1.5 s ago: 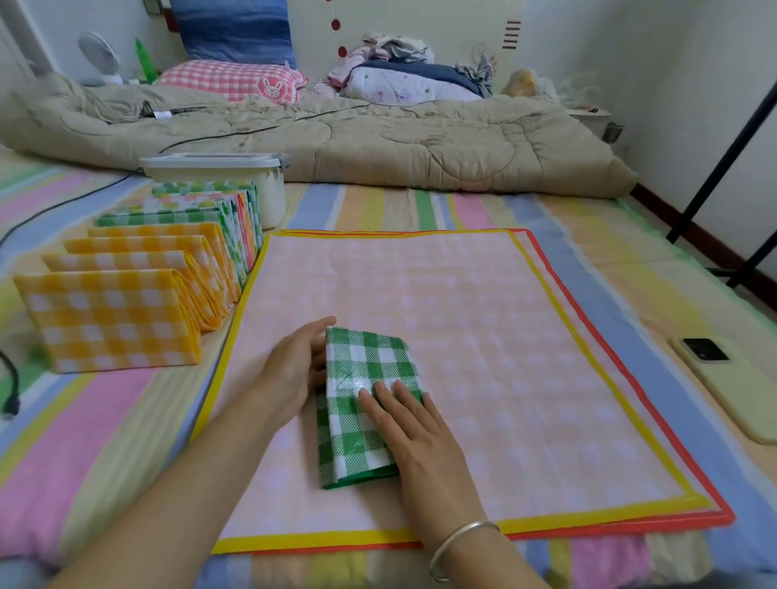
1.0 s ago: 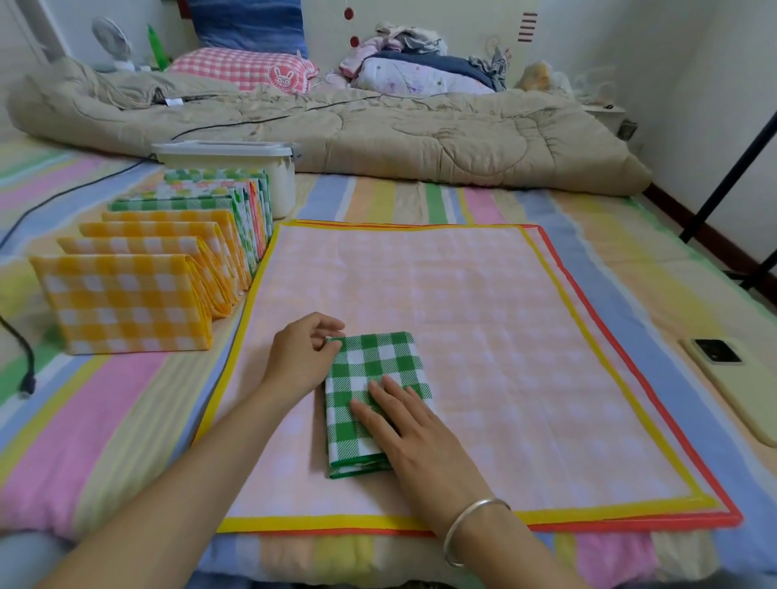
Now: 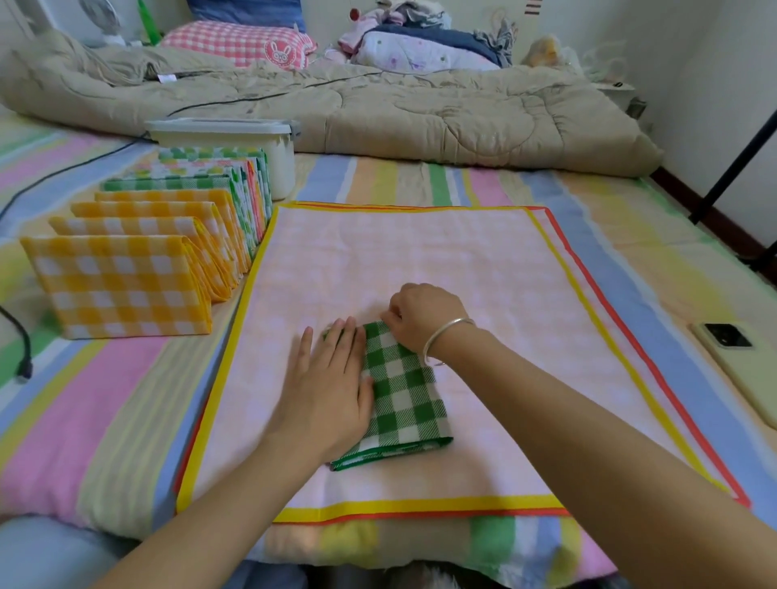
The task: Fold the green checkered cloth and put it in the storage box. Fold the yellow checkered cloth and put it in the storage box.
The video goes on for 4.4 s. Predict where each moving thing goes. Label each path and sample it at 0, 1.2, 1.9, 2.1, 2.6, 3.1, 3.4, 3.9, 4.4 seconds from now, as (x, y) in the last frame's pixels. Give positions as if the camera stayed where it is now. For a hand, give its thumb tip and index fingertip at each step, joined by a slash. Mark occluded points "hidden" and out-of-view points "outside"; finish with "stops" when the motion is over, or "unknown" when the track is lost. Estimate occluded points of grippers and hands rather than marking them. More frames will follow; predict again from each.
green checkered cloth: (391, 398) (360, 368) (112, 306) (126, 289) (176, 251) (148, 281) (136, 288) (121, 288) (121, 288)
yellow checkered cloth: (467, 364) (467, 364) (467, 364) (467, 364) (467, 364) (467, 364) (467, 364) (467, 364) (423, 351)
left hand: (367, 370)/(353, 338) (322, 326)/(294, 273) (44, 303)/(35, 294) (64, 292)/(56, 271) (146, 264)/(105, 223) (117, 296)/(50, 251) (107, 315)/(15, 266) (315, 377)/(324, 350) (423, 515)/(420, 420)
right hand: (386, 304)/(397, 311) (381, 307)/(368, 308) (183, 327)/(206, 304) (191, 302)/(209, 292) (228, 262)/(240, 257) (206, 296)/(224, 280) (193, 309)/(221, 279) (341, 366)/(343, 366) (484, 512)/(453, 397)

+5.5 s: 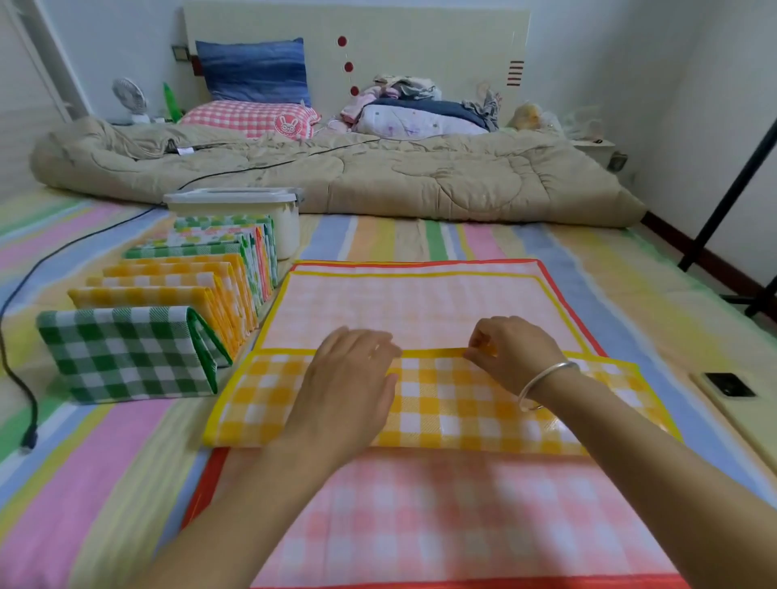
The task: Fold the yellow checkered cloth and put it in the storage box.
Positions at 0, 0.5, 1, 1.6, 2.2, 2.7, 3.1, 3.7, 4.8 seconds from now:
yellow checkered cloth: (435, 376) (430, 372) (432, 372) (422, 369) (426, 372) (416, 373) (413, 373) (410, 378) (423, 378)
left hand: (389, 371)/(392, 357) (353, 409)/(348, 384) (353, 418)/(344, 391) (354, 417)/(349, 369) (334, 433)/(322, 370) (335, 431)/(320, 372) (340, 430)/(328, 365) (442, 409)/(429, 371) (427, 411)/(423, 414)
right hand: (461, 344)/(470, 344) (449, 341)/(456, 338) (442, 345)/(451, 330) (509, 417)/(525, 368) (525, 426)/(544, 381) (526, 414)/(539, 372) (515, 415)/(535, 377) (430, 297)/(418, 274) (450, 374)/(443, 369)

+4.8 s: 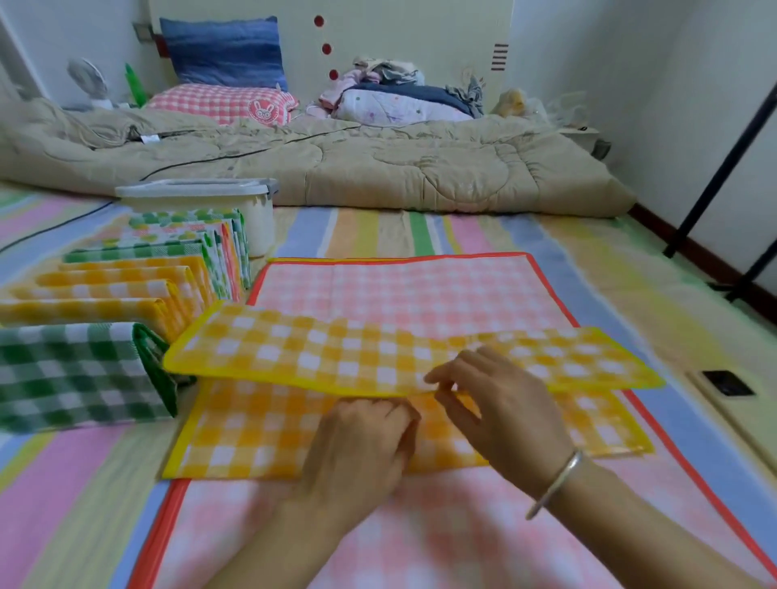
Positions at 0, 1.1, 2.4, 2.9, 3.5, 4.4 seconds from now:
yellow checkered cloth: (410, 379) (412, 413) (411, 413) (408, 415) (406, 415) (389, 423)
left hand: (415, 430)/(411, 432) (390, 441)/(392, 431) (409, 410)/(397, 357) (406, 415)/(396, 366) (331, 396)/(283, 347) (520, 421)/(498, 367)
right hand: (440, 389)/(432, 383) (435, 481)/(435, 480) (445, 445)/(431, 444) (505, 375)/(544, 350) (506, 378)/(549, 352) (568, 412)/(597, 393)

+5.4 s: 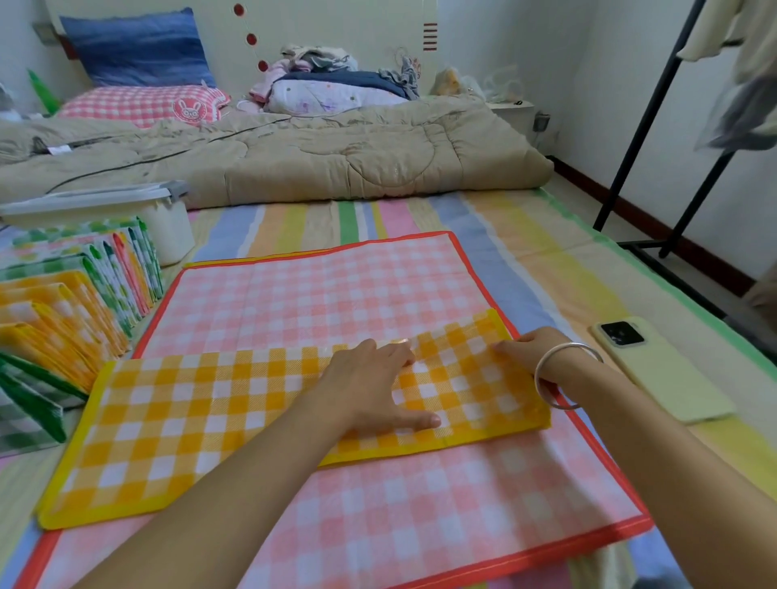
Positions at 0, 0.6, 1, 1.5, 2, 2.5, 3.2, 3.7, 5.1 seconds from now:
yellow checkered cloth: (303, 410) (275, 416) (251, 415) (248, 418) (255, 424) (258, 423) (303, 439) (309, 444) (333, 435)
left hand: (439, 418)/(417, 349) (428, 400)/(407, 353) (298, 371)/(322, 372) (346, 395)/(328, 384) (352, 400)/(330, 389) (339, 401)/(342, 349) (225, 421)/(242, 364) (239, 424)/(245, 375) (260, 375)/(230, 407)
right hand: (494, 343)/(512, 365) (398, 293)/(413, 320) (359, 367)/(359, 341) (349, 391)/(366, 337) (358, 401)/(378, 343) (350, 402)/(378, 348) (329, 401)/(338, 345) (254, 490)/(262, 386) (258, 488)/(267, 376)

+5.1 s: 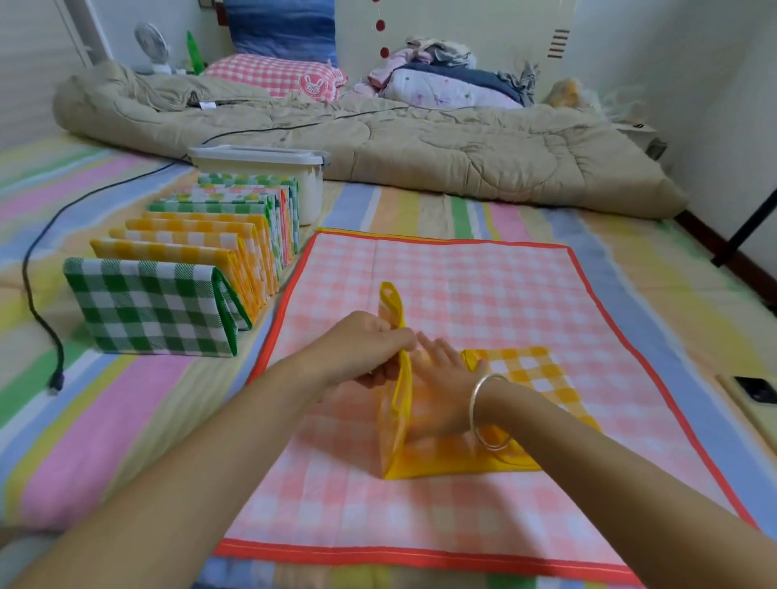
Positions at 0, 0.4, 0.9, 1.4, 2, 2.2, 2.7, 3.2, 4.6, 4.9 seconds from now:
yellow checkered cloth: (467, 410) (478, 411) (486, 411) (481, 408) (480, 410) (480, 410) (496, 399) (491, 397) (446, 420) (449, 428)
left hand: (414, 340)/(397, 362) (464, 380)/(456, 402) (481, 403)/(465, 341) (496, 436)/(469, 348) (495, 451)/(474, 356) (495, 453)/(479, 362) (522, 438)/(470, 351) (487, 407)/(468, 351) (435, 385)/(419, 337) (455, 409)/(413, 350)
right hand: (390, 438)/(395, 343) (461, 342)/(471, 358) (465, 367)/(465, 354) (511, 401)/(497, 353) (516, 408)/(501, 351) (512, 379)/(521, 343) (553, 389)/(555, 389) (517, 424)/(532, 404) (485, 462)/(459, 422) (496, 418)/(465, 402)

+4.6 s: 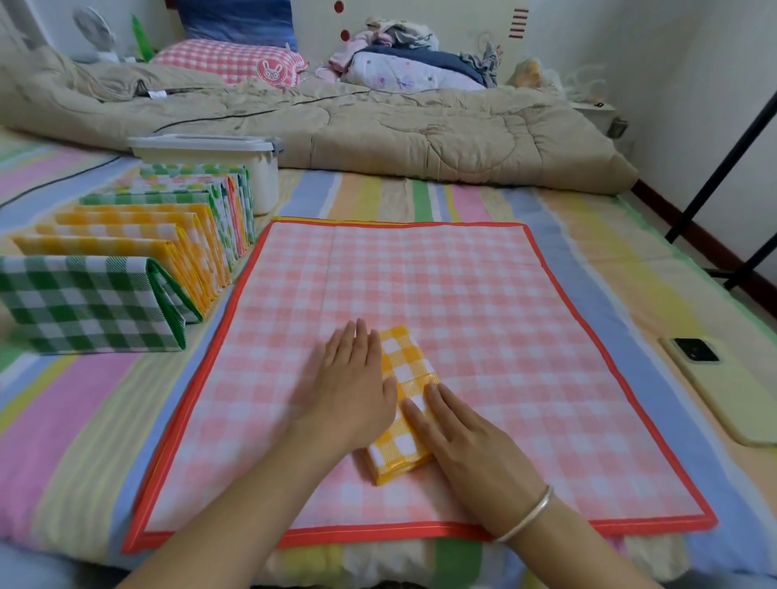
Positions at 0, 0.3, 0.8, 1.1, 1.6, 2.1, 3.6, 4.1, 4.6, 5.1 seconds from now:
yellow checkered cloth: (401, 398) (402, 406) (414, 415) (416, 417) (415, 408) (365, 411) (144, 281) (140, 285) (150, 278) (162, 259)
left hand: (390, 365)/(373, 319) (405, 386)/(368, 333) (401, 389)/(365, 350) (405, 393)/(370, 341) (409, 391)/(374, 340) (335, 303)/(334, 299) (45, 239)/(72, 245) (71, 277)/(20, 247) (196, 289)/(123, 265) (210, 261)/(142, 244)
right hand: (438, 436)/(413, 399) (446, 392)/(419, 379) (373, 327)/(384, 326) (360, 317)/(379, 326) (420, 318)/(438, 337) (350, 311)/(375, 320) (183, 264)/(208, 270) (193, 271)/(216, 277) (268, 193)/(268, 140) (276, 176)/(269, 154)

